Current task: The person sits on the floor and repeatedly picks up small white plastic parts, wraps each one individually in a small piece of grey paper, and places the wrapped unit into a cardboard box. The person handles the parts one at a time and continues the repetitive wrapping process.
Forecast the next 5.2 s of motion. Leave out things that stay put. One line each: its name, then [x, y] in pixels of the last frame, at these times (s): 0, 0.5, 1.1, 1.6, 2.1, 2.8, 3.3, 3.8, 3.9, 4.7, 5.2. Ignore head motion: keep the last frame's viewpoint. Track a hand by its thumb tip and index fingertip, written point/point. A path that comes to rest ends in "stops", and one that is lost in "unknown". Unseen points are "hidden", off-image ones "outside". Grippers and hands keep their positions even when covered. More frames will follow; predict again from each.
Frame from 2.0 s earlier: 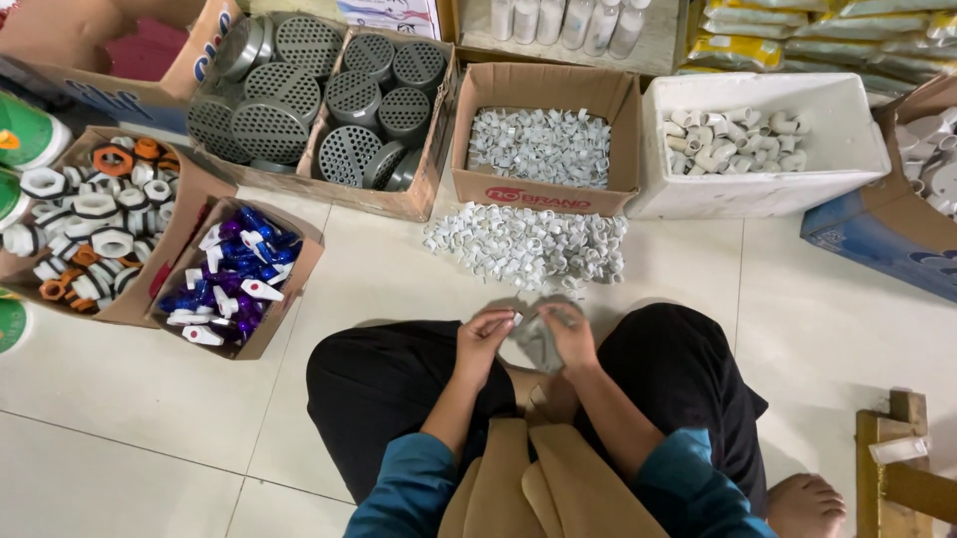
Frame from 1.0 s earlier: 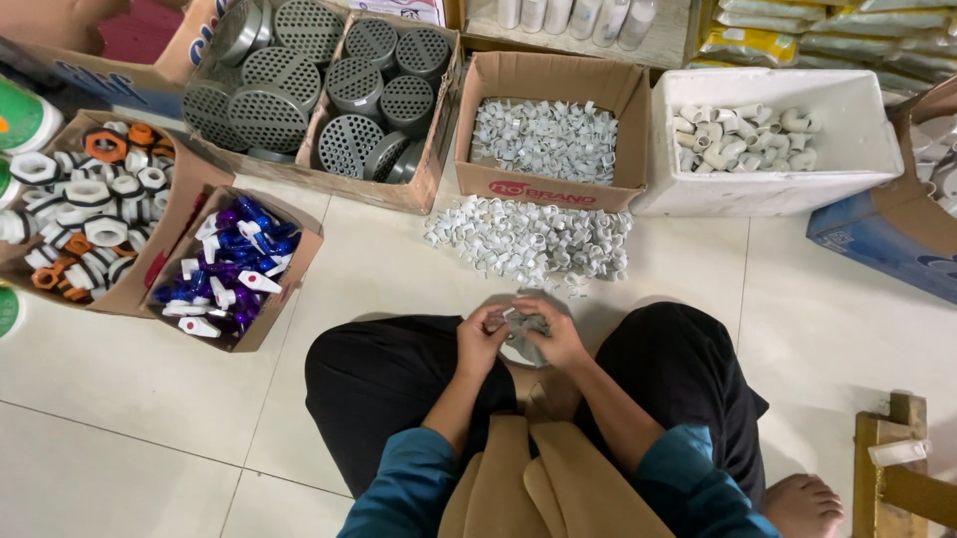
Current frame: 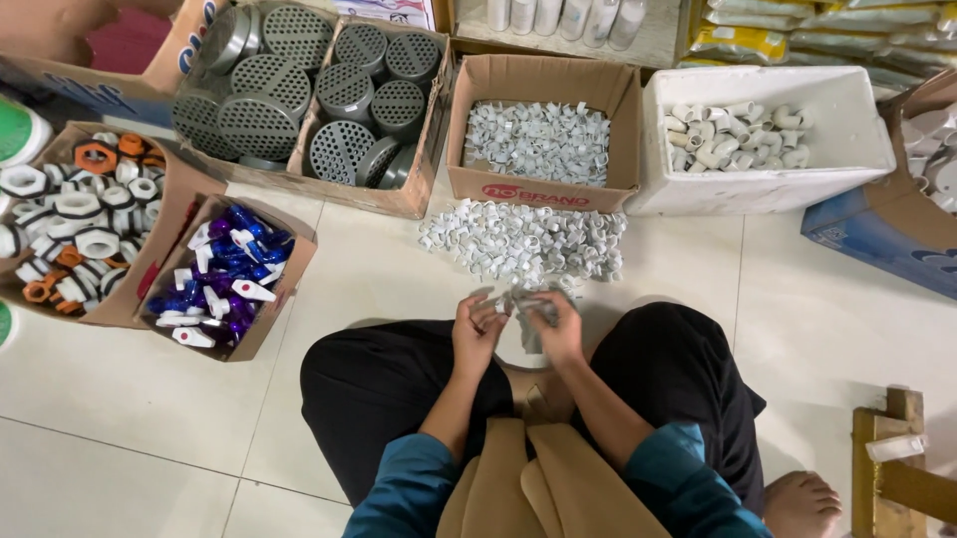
grey cloth: [532, 317] [527, 327] [545, 304] [543, 168] [551, 331] [531, 331] [531, 329] [538, 334] stops
left hand: [504, 314]/[485, 295] [511, 319]/[501, 293] [501, 315]/[502, 294] [530, 334]/[533, 307] [520, 326]/[535, 299] [521, 315]/[524, 302] [534, 310]/[534, 301] [523, 309]/[528, 305] [529, 314]/[531, 311] [529, 312]/[528, 299] [526, 311]/[524, 302]
right hand: [527, 311]/[530, 297] [522, 306]/[535, 295] [530, 272]/[559, 268] [549, 147]/[559, 137] [562, 320]/[561, 319] [539, 315]/[537, 301] [529, 302]/[537, 292] [535, 314]/[541, 292] stops

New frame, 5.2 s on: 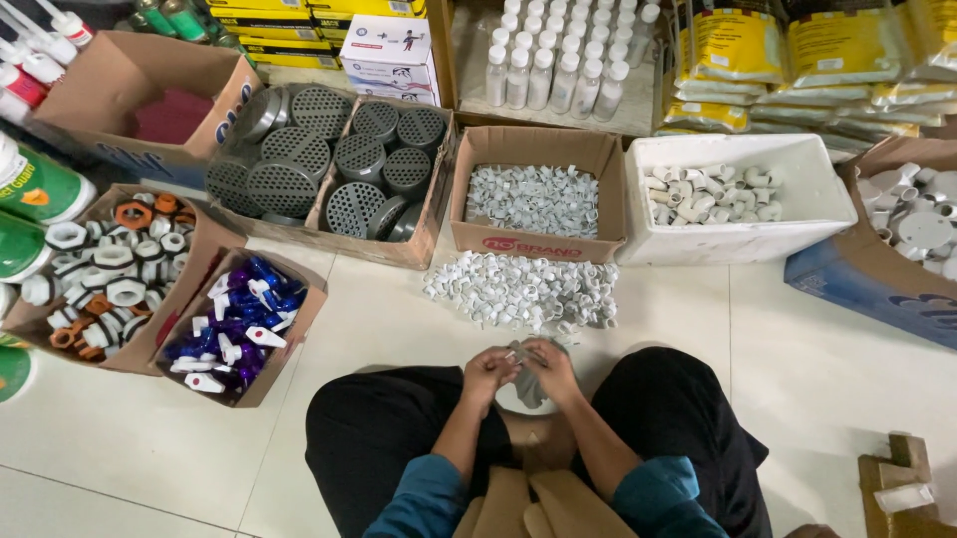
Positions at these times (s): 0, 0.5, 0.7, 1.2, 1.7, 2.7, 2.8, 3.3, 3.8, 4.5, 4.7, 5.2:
grey cloth: [528, 378] [536, 362] [510, 365] [521, 381] [526, 383] [533, 256] [530, 233] [527, 250] [540, 367] [529, 366] [521, 376] [513, 359]
left hand: [513, 359]/[512, 350] [511, 359]/[508, 350] [521, 363]/[506, 345] [526, 359]/[524, 343] [519, 355]/[511, 336] [527, 377]/[526, 345] [524, 385]/[532, 356] [521, 373]/[534, 349] [517, 371]/[527, 347] [497, 359]/[499, 343] [495, 353]/[483, 338] [512, 371]/[495, 348]
right hand: [522, 358]/[522, 343] [556, 344]/[551, 333] [513, 358]/[508, 349] [528, 350]/[526, 355] [527, 338]/[531, 352] [533, 224]/[543, 213] [531, 207]/[538, 191] [521, 230]/[533, 214] [531, 363]/[554, 353] [535, 363]/[548, 353] [526, 374]/[537, 360] [523, 366]/[516, 348]

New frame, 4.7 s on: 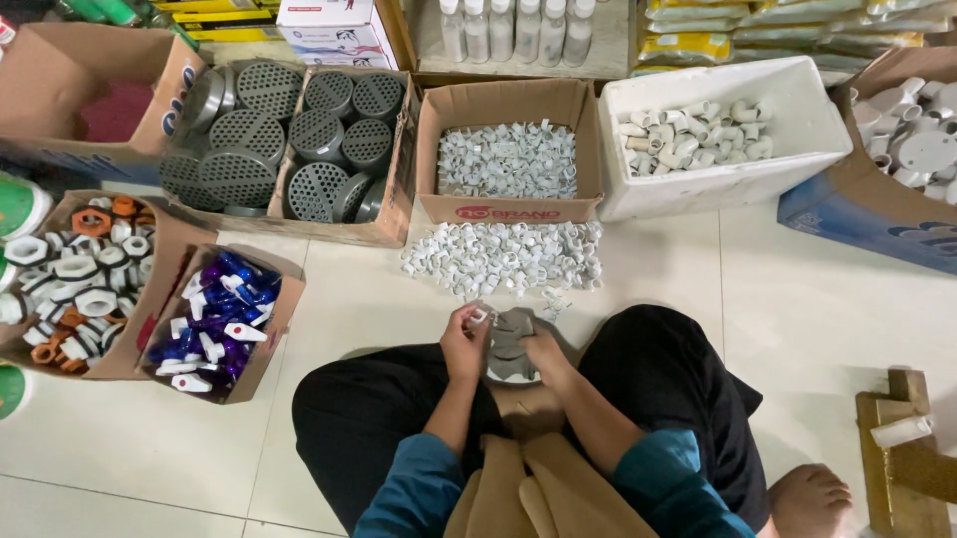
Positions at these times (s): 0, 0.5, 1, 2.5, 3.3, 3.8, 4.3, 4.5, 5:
grey cloth: [511, 342] [504, 325] [533, 336] [523, 355] [526, 343] [519, 328] [523, 357] stops
small white plastic clip: [478, 314] [487, 319] [495, 324] [506, 333] [511, 336] [510, 331] [508, 327] stops
left hand: [485, 321]/[473, 307] [506, 337]/[487, 315] [503, 326]/[486, 312] [513, 332]/[504, 325] [516, 334]/[501, 323] [511, 334]/[497, 327] [516, 329]/[510, 330] [518, 328]/[520, 330] [514, 331]/[511, 325]
right hand: [515, 340]/[527, 324] [514, 331]/[506, 313] [536, 305]/[555, 297] [523, 332]/[522, 310] [530, 339]/[512, 313] [527, 345]/[512, 313] [514, 330]/[529, 321] [519, 340]/[515, 333] [511, 323]/[531, 338]

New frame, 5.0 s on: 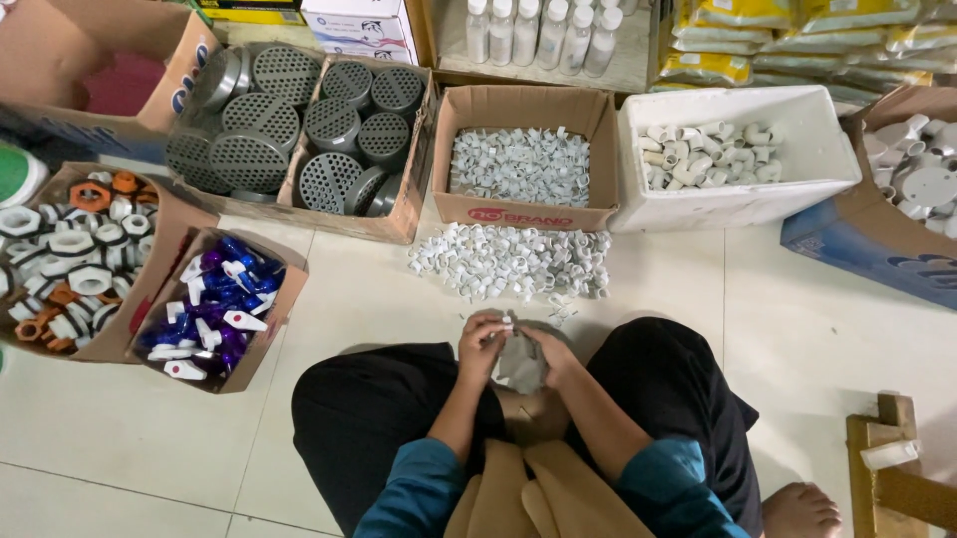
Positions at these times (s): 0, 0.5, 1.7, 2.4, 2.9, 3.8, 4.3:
grey cloth: [519, 360] [536, 337] [543, 244] [528, 351] [529, 349] [521, 355] [517, 333]
left hand: [510, 329]/[507, 323] [492, 319]/[494, 316] [502, 311]/[501, 314] [513, 334]/[525, 321] [504, 333]/[504, 313] [494, 328]/[499, 324] [504, 328]/[503, 324]
right hand: [509, 321]/[526, 337] [520, 314]/[536, 302] [541, 200]/[548, 198] [497, 325]/[535, 314] [504, 335]/[516, 321] [514, 346]/[519, 324] [510, 329]/[514, 332]

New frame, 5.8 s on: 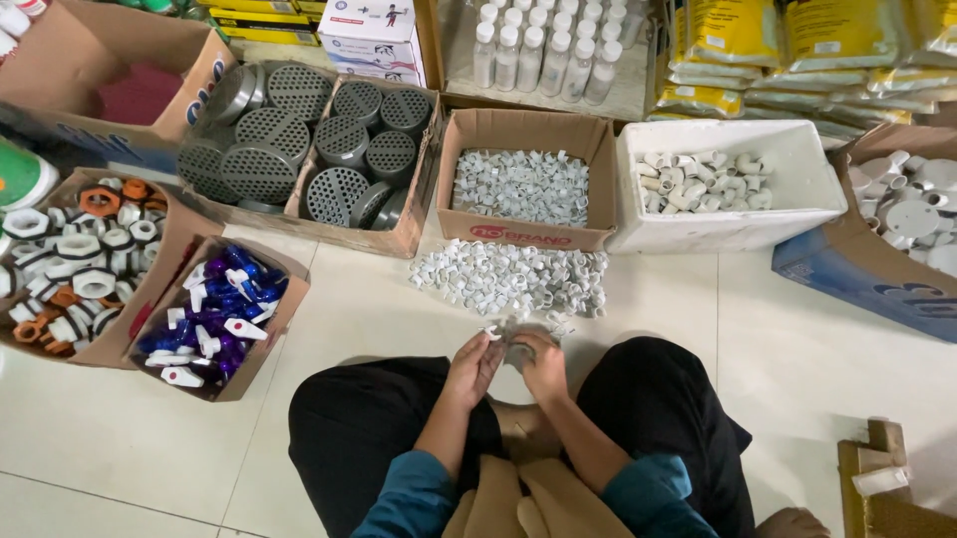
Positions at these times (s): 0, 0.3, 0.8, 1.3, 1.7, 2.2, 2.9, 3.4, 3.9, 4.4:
grey cloth: [520, 347] [512, 373] [543, 352] [530, 193] [548, 283] [520, 374] [520, 367] [522, 366] [515, 375] [502, 347]
left hand: [488, 337]/[493, 332] [503, 337]/[502, 335] [497, 336]/[499, 328] [536, 358]/[540, 351] [523, 344]/[525, 353] [515, 346]/[518, 339] [505, 348]/[502, 342] [506, 352]/[500, 341] [513, 353]/[504, 342] [501, 359]/[496, 353]
right hand: [522, 348]/[511, 337] [509, 340]/[527, 335] [523, 326]/[555, 317] [535, 178]/[543, 177] [551, 267]/[561, 266] [516, 347]/[510, 346] [501, 340]/[524, 336] [508, 354]/[522, 337] [509, 347]/[516, 337] [514, 347]/[503, 338]

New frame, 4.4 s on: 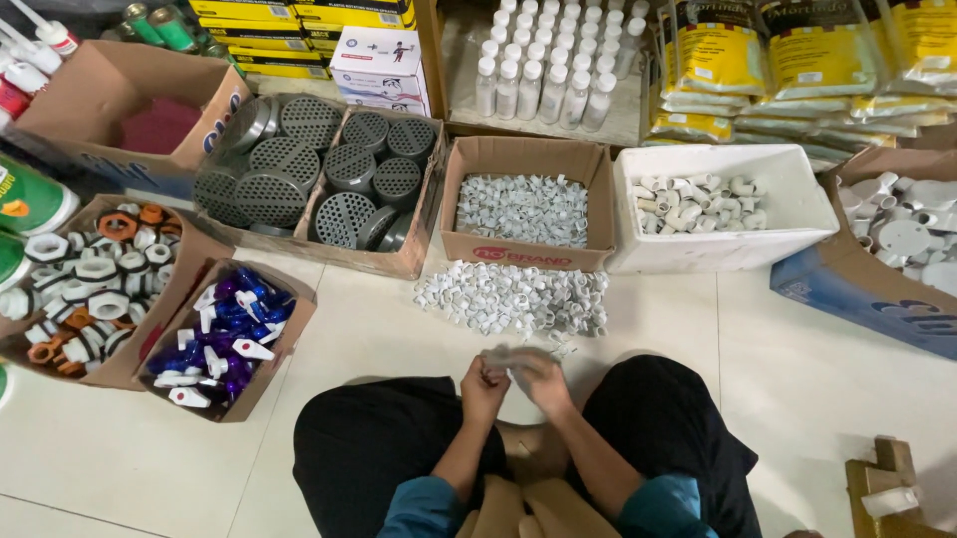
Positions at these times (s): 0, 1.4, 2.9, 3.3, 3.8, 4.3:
grey cloth: [505, 363] [520, 397] [540, 320] [539, 396] [530, 379] [517, 395]
small white plastic clip: hidden hidden hidden [499, 347] [499, 356] [498, 366]
left hand: [505, 376]/[500, 370] [497, 369]/[490, 350] [506, 371]/[518, 350] [512, 365]/[509, 351] [515, 382]/[517, 374] [509, 367]/[498, 370]
right hand: [517, 363]/[506, 354] [518, 350]/[511, 358] [542, 283]/[538, 283] [541, 372]/[553, 370] [511, 351]/[523, 342] [495, 364]/[516, 352]

